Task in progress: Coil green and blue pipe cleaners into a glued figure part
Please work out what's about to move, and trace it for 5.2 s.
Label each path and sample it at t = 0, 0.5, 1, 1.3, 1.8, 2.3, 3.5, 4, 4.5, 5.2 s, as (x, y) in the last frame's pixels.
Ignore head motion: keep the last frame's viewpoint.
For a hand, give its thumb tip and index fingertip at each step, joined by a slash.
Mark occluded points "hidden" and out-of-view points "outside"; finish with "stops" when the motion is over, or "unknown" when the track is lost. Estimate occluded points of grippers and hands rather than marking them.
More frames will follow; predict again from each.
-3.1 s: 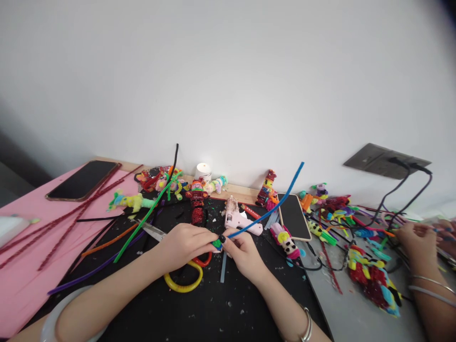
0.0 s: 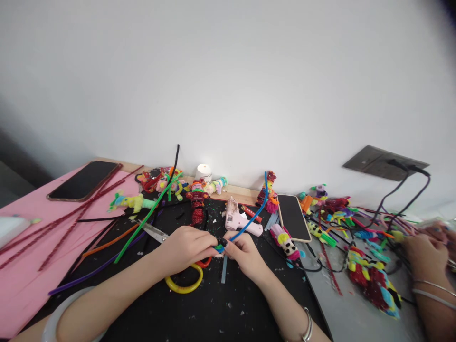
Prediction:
right hand: (223, 242)/(222, 252) (223, 242)/(222, 251) (222, 243)/(223, 251) (223, 244)/(226, 254) (222, 244)/(228, 259) (221, 246)/(231, 259) stops

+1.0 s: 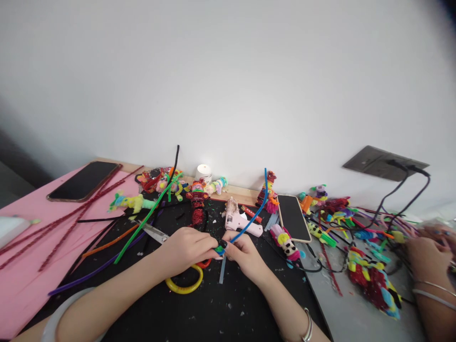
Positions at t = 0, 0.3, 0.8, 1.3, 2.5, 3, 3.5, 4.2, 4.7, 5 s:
right hand: (222, 243)/(223, 252) (223, 244)/(226, 254) (222, 244)/(228, 259) (221, 246)/(231, 259) stops

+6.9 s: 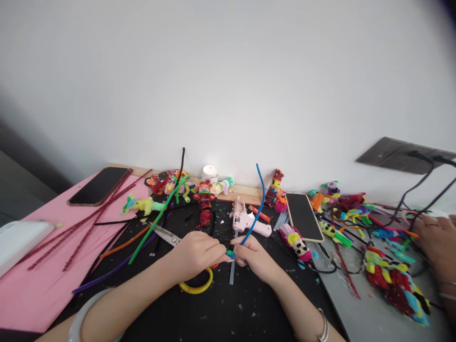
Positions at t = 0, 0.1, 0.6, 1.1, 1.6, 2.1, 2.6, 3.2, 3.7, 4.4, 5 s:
green and blue pipe cleaner coil with long blue tail: (230, 254) (230, 254) (230, 254) (230, 255) (230, 254) (231, 251) (227, 250) (227, 237) (223, 227) (218, 223) (210, 218)
left hand: (228, 257)/(219, 258) (228, 257)/(219, 258) (228, 259)/(221, 258) (229, 260)/(221, 256) (229, 259)/(223, 255) (227, 256)/(221, 255) (226, 245)/(226, 248) (228, 239)/(228, 239) (225, 229)/(221, 228) (219, 223)/(216, 219) (209, 219)/(208, 215)
right hand: (232, 250)/(241, 256) (232, 250)/(241, 256) (231, 250)/(242, 257) (231, 249)/(243, 256) (231, 249)/(244, 257) (232, 245)/(244, 253) (232, 241)/(232, 253) (237, 235)/(236, 239) (237, 235)/(237, 237) (249, 230)/(242, 217) (252, 225)/(251, 210)

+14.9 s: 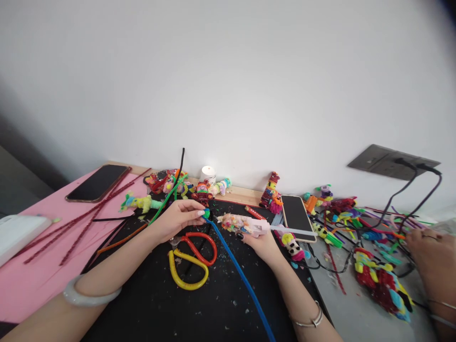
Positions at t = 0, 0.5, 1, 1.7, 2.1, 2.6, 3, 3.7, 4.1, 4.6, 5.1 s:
green and blue pipe cleaner coil with long blue tail: (206, 214) (209, 223) (218, 223) (222, 238) (222, 246) (219, 253) (220, 259) (221, 266) stops
pale pink hot glue gun: (245, 225) (242, 215) stops
left hand: (205, 213)/(203, 210) (208, 221)/(206, 218) (216, 221)/(215, 218) (222, 236)/(221, 236) (222, 244)/(221, 245) (219, 251)/(219, 251) (222, 257)/(221, 248) (222, 264)/(215, 245) stops
right hand: (238, 236)/(234, 220) (248, 226)/(248, 209) (232, 240)/(233, 251) (240, 232)/(242, 250) (237, 231)/(240, 251) (231, 235)/(237, 254) (228, 237)/(234, 257) (223, 245)/(230, 262) (223, 247)/(225, 265) stops

